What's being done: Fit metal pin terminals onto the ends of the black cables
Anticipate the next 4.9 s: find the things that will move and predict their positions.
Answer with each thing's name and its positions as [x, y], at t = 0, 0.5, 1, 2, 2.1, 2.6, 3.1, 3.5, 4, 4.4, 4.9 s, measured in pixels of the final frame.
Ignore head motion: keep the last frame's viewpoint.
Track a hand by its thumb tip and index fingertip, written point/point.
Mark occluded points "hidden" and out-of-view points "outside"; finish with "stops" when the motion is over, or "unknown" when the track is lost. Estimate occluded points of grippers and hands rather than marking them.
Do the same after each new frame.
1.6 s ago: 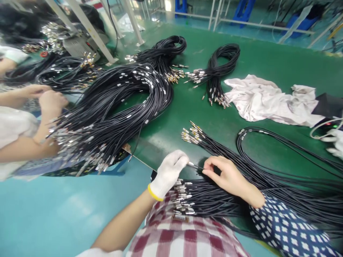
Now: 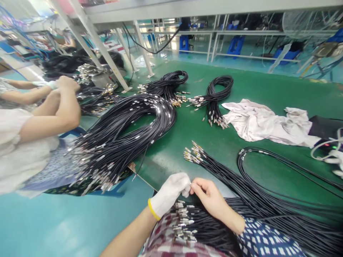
black cable with metal terminal: [191, 186] [191, 185] [192, 185] [201, 176] [201, 176] [203, 175] [204, 177] stops
right hand: [190, 182]/[192, 196] [189, 182]/[192, 196] [193, 184]/[191, 198] [202, 176]/[198, 188] [203, 176]/[199, 186] [204, 176]/[199, 183] [205, 176]/[199, 187] [206, 176]/[199, 185] [205, 178]/[196, 181] [205, 177]/[200, 185] [205, 178]/[201, 188]

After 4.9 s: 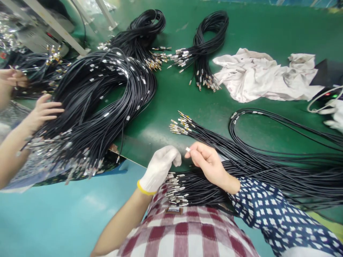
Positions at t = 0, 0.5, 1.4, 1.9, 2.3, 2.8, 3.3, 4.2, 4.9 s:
black cable with metal terminal: [189, 149] [186, 153] [185, 161] [184, 161] [183, 161] hidden hidden hidden hidden
black cable with metal terminal: hidden hidden hidden hidden hidden hidden [191, 157] [176, 166] [177, 164]
left hand: [178, 150]/[178, 162] [178, 149]/[177, 161] [178, 156]/[178, 168] [179, 157]/[179, 169] [179, 156]/[179, 168] [177, 157]/[179, 166] [173, 148]/[174, 159] [175, 158]/[172, 172] [177, 159]/[173, 171]
right hand: [191, 150]/[188, 160] [190, 152]/[180, 154] [186, 163]/[184, 162] [185, 163]/[185, 163] [184, 162]/[184, 162] [202, 142]/[205, 141] [198, 159]/[201, 159] [173, 166]/[180, 180] [174, 165]/[179, 177]

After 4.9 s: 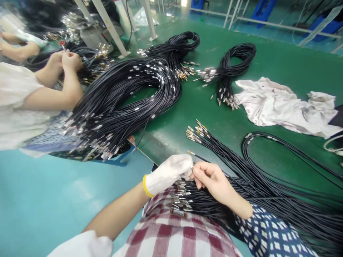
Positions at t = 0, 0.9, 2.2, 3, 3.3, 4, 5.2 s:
black cable with metal terminal: [193, 168] [189, 197] [189, 200] [188, 199] [180, 203] hidden hidden
black cable with metal terminal: [203, 159] hidden hidden hidden hidden [196, 167] [189, 174]
left hand: [194, 163]/[187, 174] [193, 148]/[210, 166] [193, 148]/[215, 173] [193, 148]/[213, 174] [186, 152]/[199, 167] [185, 159]/[184, 170] [189, 167]/[186, 175]
right hand: [192, 168]/[192, 180] [189, 196]/[192, 214] [186, 199]/[190, 216] [185, 198]/[188, 215] [180, 208]/[184, 215] [196, 169]/[197, 172] [189, 171]/[193, 184]

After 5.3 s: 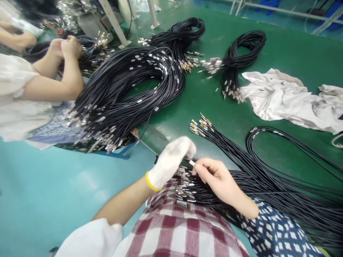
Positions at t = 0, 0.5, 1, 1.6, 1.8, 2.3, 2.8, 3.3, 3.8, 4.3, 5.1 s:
black cable with metal terminal: [193, 164] [192, 170] [192, 170] [192, 175] [188, 185] [190, 199] [197, 200] [197, 220] [195, 228] [196, 228] [200, 200]
left hand: [189, 143]/[193, 156] [199, 123]/[224, 152] [197, 125]/[222, 155] [208, 134]/[223, 163] [203, 141]/[218, 168] [200, 148]/[221, 179] [191, 196]/[188, 204] [196, 221]/[191, 229] [196, 234]/[186, 236] [199, 235]/[187, 237] [192, 193]/[193, 203]
right hand: [194, 164]/[194, 176] [192, 169]/[194, 181] [192, 170]/[194, 183] [189, 172]/[192, 185] [187, 184]/[187, 198] [191, 198]/[195, 215] [197, 200]/[202, 217] [196, 228]/[203, 241] [196, 232]/[215, 243] [195, 232]/[216, 248] [200, 202]/[201, 219]

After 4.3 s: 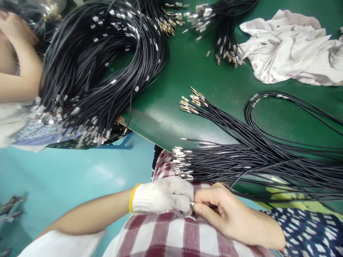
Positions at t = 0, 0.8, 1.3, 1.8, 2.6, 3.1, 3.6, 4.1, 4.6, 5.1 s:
black cable with metal terminal: [193, 204] [196, 178] [196, 167] [197, 196] [199, 202] [196, 203] [195, 174] [193, 175] [192, 190] [193, 198]
left hand: [195, 210]/[185, 212] [187, 172]/[189, 182] [188, 159]/[188, 170] [191, 200]/[187, 206] [192, 202]/[187, 213] [192, 200]/[181, 209] [191, 168]/[187, 181] [190, 166]/[189, 182] [189, 194]/[186, 201] [189, 198]/[182, 205]
right hand: [193, 207]/[214, 219] [195, 181]/[198, 195] [196, 169]/[194, 183] [198, 200]/[213, 215] [201, 203]/[216, 219] [198, 203]/[210, 220] [196, 172]/[199, 192] [190, 176]/[195, 188] [193, 190]/[199, 201] [192, 199]/[200, 210]

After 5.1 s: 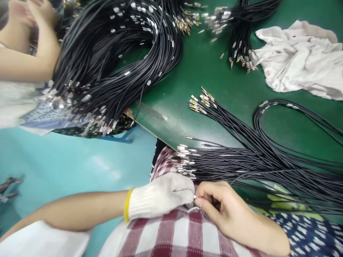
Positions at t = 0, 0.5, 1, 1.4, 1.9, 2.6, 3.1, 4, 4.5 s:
black cable with metal terminal: [196, 197] [195, 179] [193, 164] hidden hidden hidden hidden hidden hidden
black cable with metal terminal: hidden hidden hidden hidden [234, 125] [198, 143] [196, 147] [198, 146] [197, 142]
left hand: [192, 196]/[185, 202] [191, 179]/[185, 188] [181, 144]/[182, 150] [197, 156]/[203, 156] [192, 146]/[197, 151] [190, 139]/[190, 147] [192, 141]/[191, 152] [196, 138]/[194, 153] [190, 140]/[194, 139]
right hand: [195, 198]/[202, 209] [195, 181]/[201, 195] [200, 161]/[194, 160] [226, 124]/[226, 126] [236, 125]/[235, 130] [201, 143]/[198, 149] [195, 144]/[196, 158] [197, 143]/[202, 160] [196, 144]/[197, 143]

